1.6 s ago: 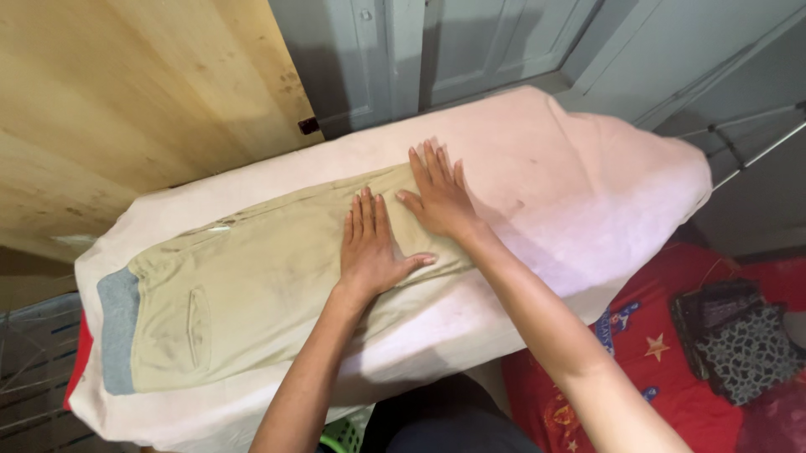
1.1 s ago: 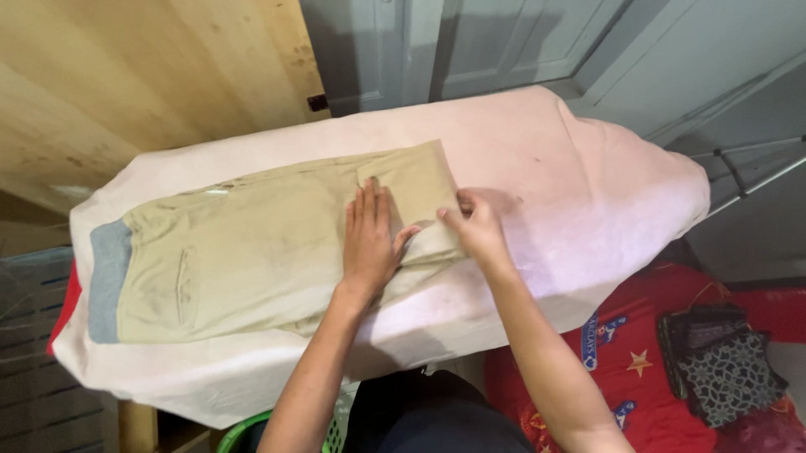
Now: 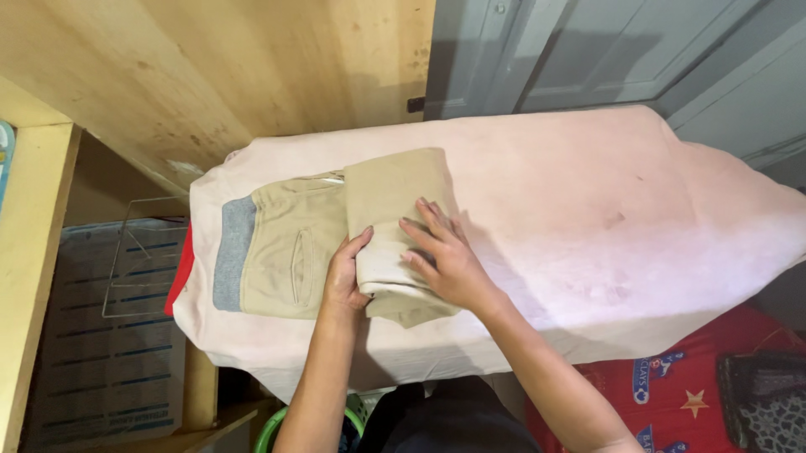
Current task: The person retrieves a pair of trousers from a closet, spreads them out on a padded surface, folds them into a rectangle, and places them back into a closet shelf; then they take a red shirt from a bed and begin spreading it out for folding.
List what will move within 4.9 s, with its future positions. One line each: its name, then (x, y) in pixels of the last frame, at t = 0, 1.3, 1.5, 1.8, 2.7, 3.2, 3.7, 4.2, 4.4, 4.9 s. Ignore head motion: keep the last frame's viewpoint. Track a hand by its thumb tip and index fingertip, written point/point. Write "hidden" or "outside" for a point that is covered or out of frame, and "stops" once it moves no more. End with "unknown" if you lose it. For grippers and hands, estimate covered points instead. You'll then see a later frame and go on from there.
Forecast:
khaki trousers: (346, 239) (342, 238) (343, 241) (340, 242) (289, 231) (279, 240) (281, 246) (277, 244) (287, 250) (276, 251)
left hand: (369, 230)/(375, 217) (425, 253)/(374, 210) (435, 268)/(374, 211) (433, 270)/(369, 210) (231, 246)/(241, 225) (277, 260)/(248, 214) (281, 255)/(242, 218) (290, 256)/(228, 223) (263, 249)/(199, 235) (233, 251)/(241, 239)
right hand: (406, 257)/(402, 224) (380, 189)/(386, 151) (391, 211)/(399, 170) (424, 248)/(440, 204) (253, 263)/(241, 218) (263, 220)/(244, 186) (252, 221)/(247, 180) (287, 215)/(308, 165) (310, 226)/(334, 195) (287, 247)/(294, 212)

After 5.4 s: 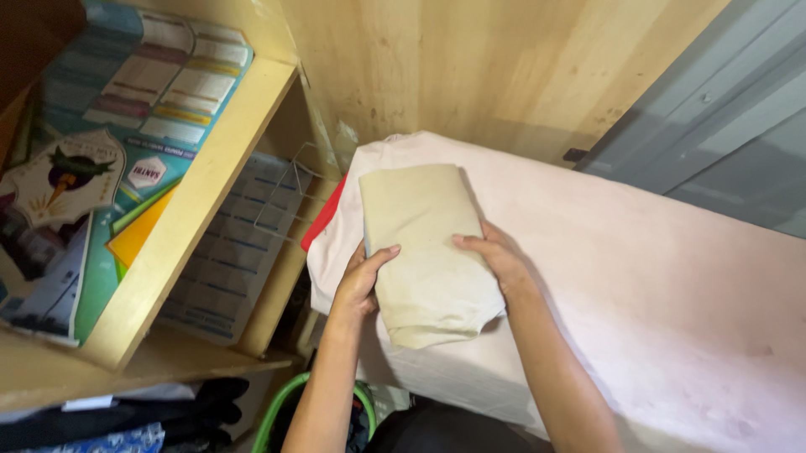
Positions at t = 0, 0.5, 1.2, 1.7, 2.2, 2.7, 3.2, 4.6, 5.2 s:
khaki trousers: (428, 255) (435, 288) (324, 403) outside outside outside outside (20, 407) hidden
left hand: (399, 252)/(391, 233) (408, 286)/(398, 260) (324, 378)/(220, 386) (185, 354)/(93, 331) (28, 348)/outside (12, 342)/outside (104, 325)/outside (466, 368)/(434, 321) outside
right hand: (458, 242)/(452, 220) (478, 260)/(467, 240) (381, 335)/(331, 327) (148, 335)/(86, 332) (27, 301)/outside (59, 263)/(31, 272) outside (441, 325)/(454, 291) outside

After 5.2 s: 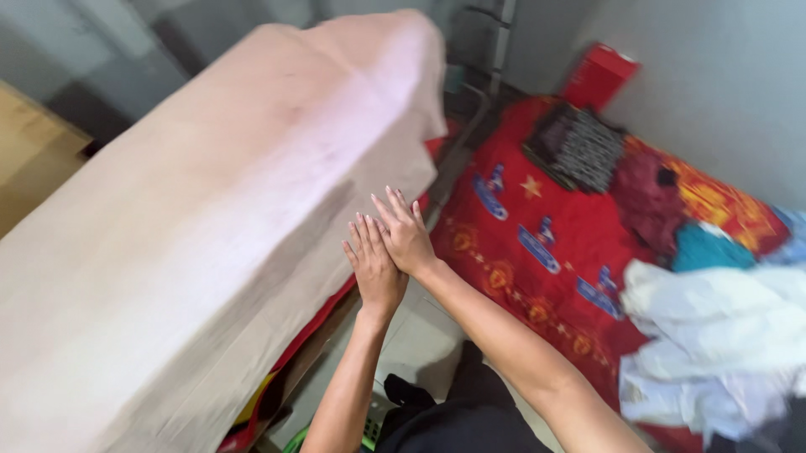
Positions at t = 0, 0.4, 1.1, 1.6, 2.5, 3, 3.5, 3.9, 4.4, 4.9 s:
dark red t-shirt: (647, 199) (647, 199) (647, 199) (647, 199) (605, 196) (619, 173) (589, 206) (505, 212) (387, 169) (250, 87)
left hand: (395, 253)/(370, 221) (530, 263)/(523, 223) (580, 238)/(605, 203) (590, 212)/(605, 182) (567, 223)/(574, 198) (586, 219)/(586, 186) (576, 173)/(577, 167) (476, 163)/(480, 155) (355, 165)/(358, 174) (67, 27)/(81, 25)
right hand: (376, 223)/(376, 197) (525, 238)/(532, 211) (593, 230)/(614, 212) (599, 219)/(617, 208) (588, 228)/(593, 228) (618, 183)/(616, 178) (609, 130)/(602, 126) (494, 162)/(484, 149) (359, 17)/(352, 28) outside

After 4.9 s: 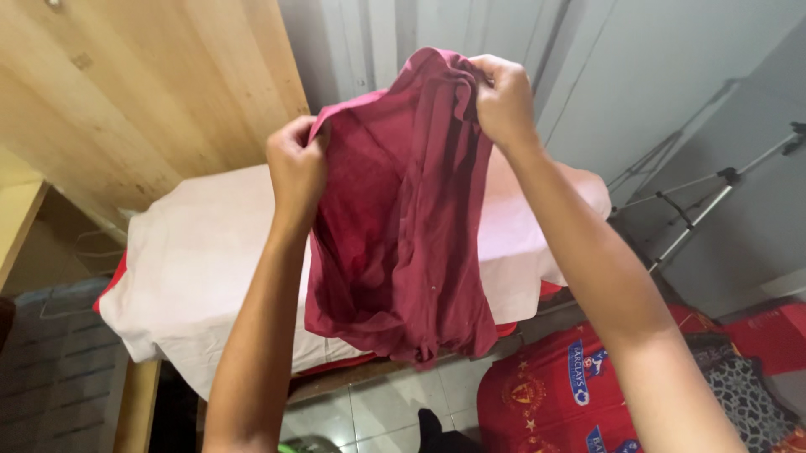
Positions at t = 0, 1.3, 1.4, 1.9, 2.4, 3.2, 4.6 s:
dark red t-shirt: (401, 214) (340, 62) (317, 41) (290, 229) (284, 225) (309, 180) (309, 194)
left hand: (323, 129)/(331, 129) (109, 45)/(112, 34) (91, 54)/(90, 38) (133, 224)/(124, 224) (315, 198)/(315, 183) (249, 140)/(251, 137) (210, 143)/(216, 144)
right hand: (474, 76)/(459, 69) outside outside/(505, 3) (305, 305)/(296, 298) (415, 177)/(415, 153) (411, 77)/(408, 80) (476, 112)/(471, 113)

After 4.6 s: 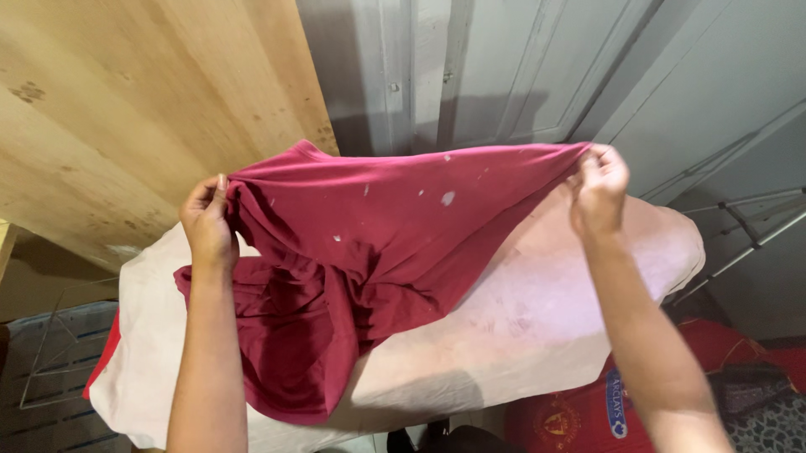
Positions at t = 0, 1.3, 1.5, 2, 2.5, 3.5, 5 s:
dark red t-shirt: (359, 258) (503, 212) (432, 246) (440, 257) (428, 250) (414, 242) (434, 286)
left hand: (223, 180)/(231, 181) (448, 375)/(453, 350) (349, 359)/(341, 342) (304, 363)/(309, 352) (285, 264)/(284, 268) (195, 317)/(201, 307) (288, 187)/(288, 185)
right hand: (587, 149)/(580, 151) (456, 37)/(449, 24) (325, 95)/(315, 86) (506, 160)/(507, 156) (575, 224)/(576, 226) (613, 172)/(612, 166) (546, 148)/(550, 148)

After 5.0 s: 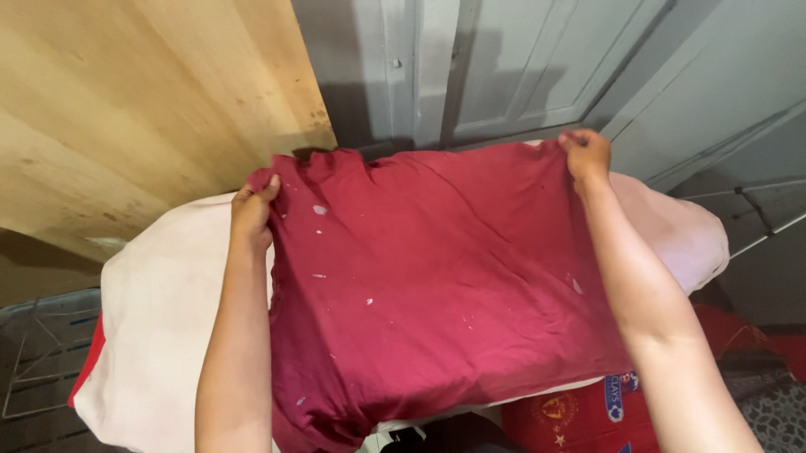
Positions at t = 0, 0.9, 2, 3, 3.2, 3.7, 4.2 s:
dark red t-shirt: (435, 283) (394, 271) (380, 283) (384, 296) (393, 293) (387, 284) (373, 289)
left hand: (277, 175)/(277, 173) (245, 306)/(247, 313) outside/(248, 438) (206, 205)/(179, 213) (219, 190)/(215, 198) (191, 186)/(187, 188) (223, 174)/(231, 177)
right hand: (562, 135)/(565, 134) (563, 228)/(565, 237) (583, 363)/(578, 358) (482, 169)/(490, 145) (451, 160)/(459, 135) (472, 146)/(475, 136) (282, 196)/(265, 179)

